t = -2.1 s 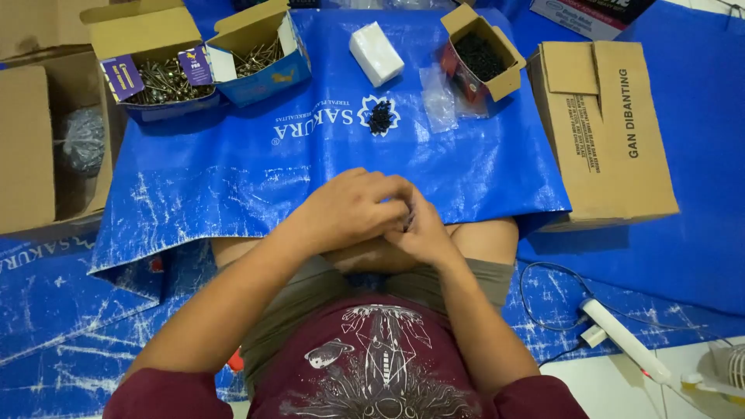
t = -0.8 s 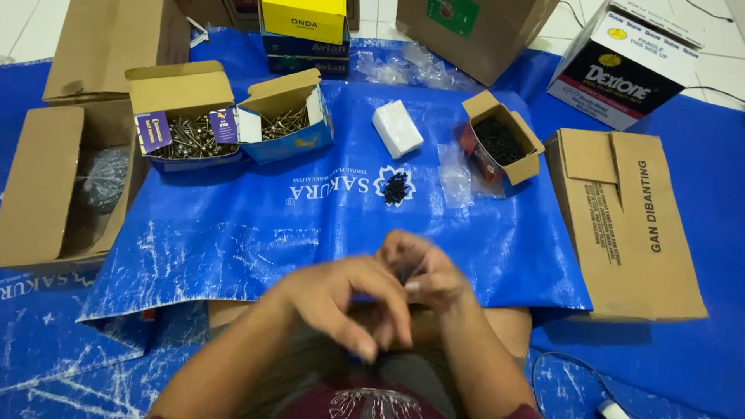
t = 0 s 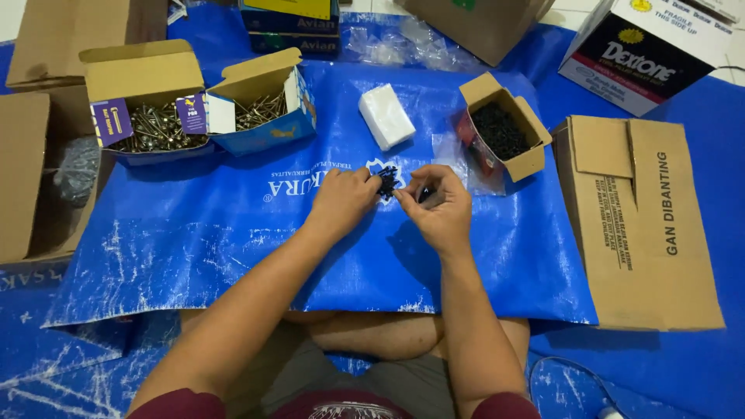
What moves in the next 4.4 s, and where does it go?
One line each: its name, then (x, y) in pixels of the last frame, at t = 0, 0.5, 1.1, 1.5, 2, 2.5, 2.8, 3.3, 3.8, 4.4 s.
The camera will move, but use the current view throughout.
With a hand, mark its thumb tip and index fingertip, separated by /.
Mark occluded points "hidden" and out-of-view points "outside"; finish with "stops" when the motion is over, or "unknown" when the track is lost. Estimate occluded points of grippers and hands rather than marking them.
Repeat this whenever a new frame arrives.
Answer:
small clear plastic bag: (428, 192) (431, 186) (433, 187) (432, 188) (432, 187) (429, 187) (427, 185) (430, 187) (444, 183) (432, 188)
left hand: (372, 195)/(373, 182) (371, 193)/(366, 188) (356, 182)/(354, 179) (358, 181)/(359, 177) (356, 183)/(359, 175) (374, 163)/(374, 144) (415, 172)/(419, 146) (426, 175)/(431, 157) (394, 193)/(401, 182) (421, 176)/(417, 172)
right hand: (398, 190)/(417, 176) (401, 184)/(418, 174) (402, 186)/(418, 175) (400, 187)/(418, 176) (400, 186)/(416, 176) (400, 186)/(414, 175) (396, 183)/(414, 182) (393, 180)/(408, 175) (414, 180)/(431, 171) (410, 183)/(417, 177)

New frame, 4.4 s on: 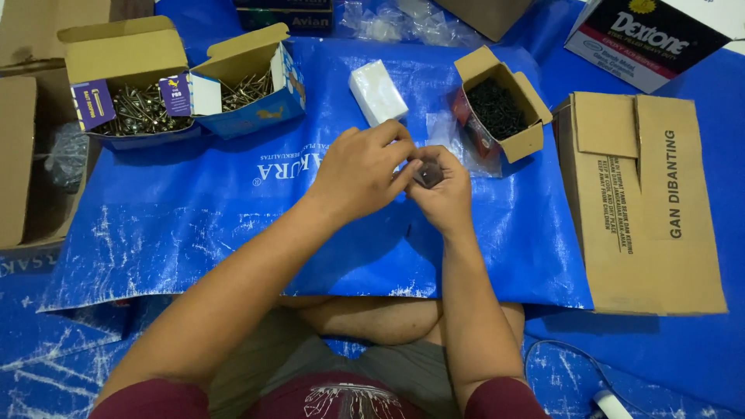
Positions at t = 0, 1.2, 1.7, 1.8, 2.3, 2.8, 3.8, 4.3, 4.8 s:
small clear plastic bag: (428, 175) (442, 172) (438, 168) (436, 171) (433, 171) (419, 164) (381, 177) (374, 200) (328, 198)
single black screw: (409, 230) hidden (413, 166) (427, 159) hidden hidden hidden hidden hidden
left hand: (413, 161)/(409, 157) (400, 234)/(401, 234) (405, 165)/(408, 165) (418, 158)/(420, 154) (423, 167)/(423, 161) (427, 183)/(396, 118) (399, 189)/(394, 156) (397, 217)/(389, 199) (347, 201)/(342, 187)
right hand: (405, 170)/(412, 163) (410, 166)/(429, 150) (409, 163)/(424, 151) (412, 168)/(423, 155) (401, 171)/(416, 148) (403, 172)/(426, 136) (398, 181)/(407, 153) (385, 192)/(380, 190) (380, 185)/(366, 150)

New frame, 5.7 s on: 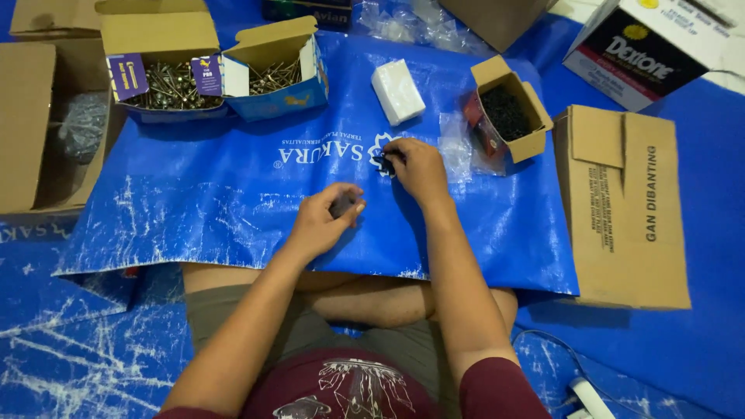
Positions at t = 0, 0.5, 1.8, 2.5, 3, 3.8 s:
small clear plastic bag: (342, 205) (352, 168) (337, 187) (361, 196) (364, 197) (367, 199)
bunch of small black screws: (389, 162) (381, 171) (385, 168) (372, 164) (381, 160) (381, 160)
left hand: (362, 208)/(360, 197) (365, 178)/(366, 163) (357, 192)/(353, 177) (385, 198)/(377, 183) (383, 198)/(377, 186) (389, 203)/(381, 190)
right hand: (392, 159)/(386, 151) (390, 161)/(387, 152) (395, 169)/(399, 159) (372, 179)/(380, 169) (377, 186)/(376, 177) (375, 183)/(375, 177)

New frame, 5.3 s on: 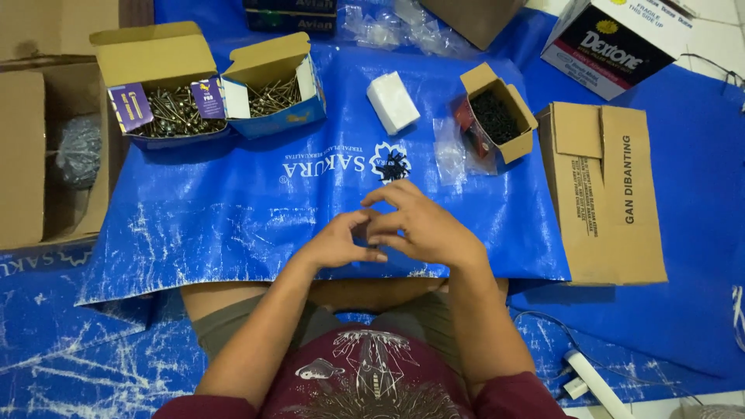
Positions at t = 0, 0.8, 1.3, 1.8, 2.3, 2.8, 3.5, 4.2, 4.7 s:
small clear plastic bag: (362, 232) (341, 221) (342, 222) (342, 222) (346, 221) (340, 216) (352, 213) (361, 210) (359, 210)
bunch of small black screws: (393, 166) (388, 169) (385, 175) (384, 175) (386, 175) (386, 174) (389, 173) (366, 196) (365, 193)
left hand: (383, 261)/(382, 234) (367, 229)/(357, 208) (366, 225)/(359, 207) (368, 226)/(363, 213) (362, 223)/(358, 204) (360, 218)/(355, 201) (370, 218)/(366, 204) (376, 213)/(370, 200) (377, 216)/(368, 198)
right hand: (373, 239)/(375, 236) (391, 185)/(384, 156) (392, 180)/(388, 172) (394, 178)/(387, 166) (398, 177)/(393, 165) (400, 177)/(399, 166) (400, 170)/(405, 159) (370, 198)/(364, 191) (369, 195)/(366, 189)

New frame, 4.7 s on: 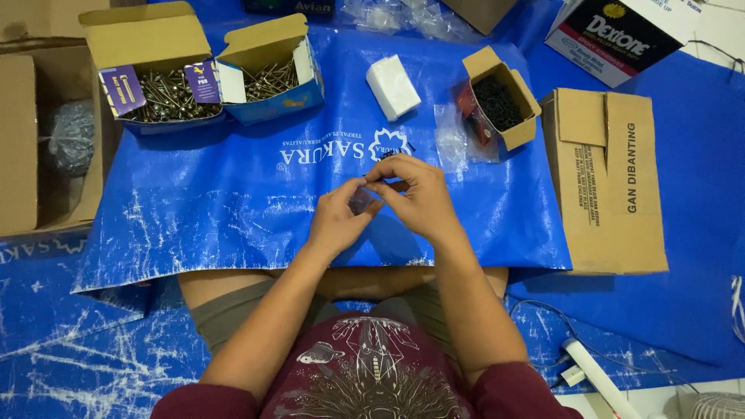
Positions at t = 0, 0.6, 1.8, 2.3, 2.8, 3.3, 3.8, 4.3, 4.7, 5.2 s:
small clear plastic bag: (361, 200) (368, 201) (371, 203) (368, 204) (369, 231) (362, 229) (362, 236) (350, 222) stops
bunch of small black screws: (368, 183) (375, 175) (394, 161) (394, 161) (394, 161) (394, 161) (394, 161) (394, 161) (392, 166) (389, 160)
left hand: (379, 206)/(370, 188) (388, 196)/(380, 191) (387, 201)/(382, 198) (385, 207)/(384, 192) (386, 252)/(383, 232) (379, 250)/(374, 230) (381, 255)/(375, 240) (366, 230)/(366, 212) (366, 228)/(361, 218) (371, 224)/(367, 215)
right hand: (372, 185)/(369, 179) (377, 177)/(381, 164) (387, 194)/(378, 184) (392, 186)/(382, 175) (383, 223)/(376, 226) (373, 221)/(369, 219) (361, 251)/(368, 234) (387, 178)/(389, 167) (393, 182)/(387, 152) (397, 166)/(391, 154)

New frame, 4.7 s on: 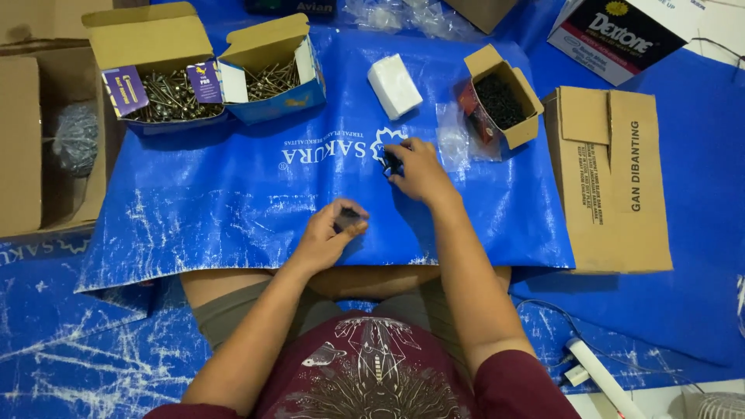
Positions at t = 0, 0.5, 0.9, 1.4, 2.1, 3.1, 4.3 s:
small clear plastic bag: (347, 219) (350, 216) (346, 210) (349, 208) (363, 202) (367, 196) (355, 195)
bunch of small black screws: (391, 163) (388, 157) (389, 158) (386, 161) (383, 171) (378, 184) (386, 165)
left hand: (366, 226)/(361, 216) (371, 222)/(367, 213) (367, 213)/(363, 198) (371, 214)/(367, 192) (382, 203)/(375, 188) (387, 199)/(375, 185) (382, 194)/(371, 183)
right hand: (393, 180)/(386, 149) (396, 164)/(390, 151) (393, 169)/(383, 151) (393, 165)/(387, 160) (380, 176)/(384, 163) (380, 185)/(379, 172) (394, 170)/(392, 156)

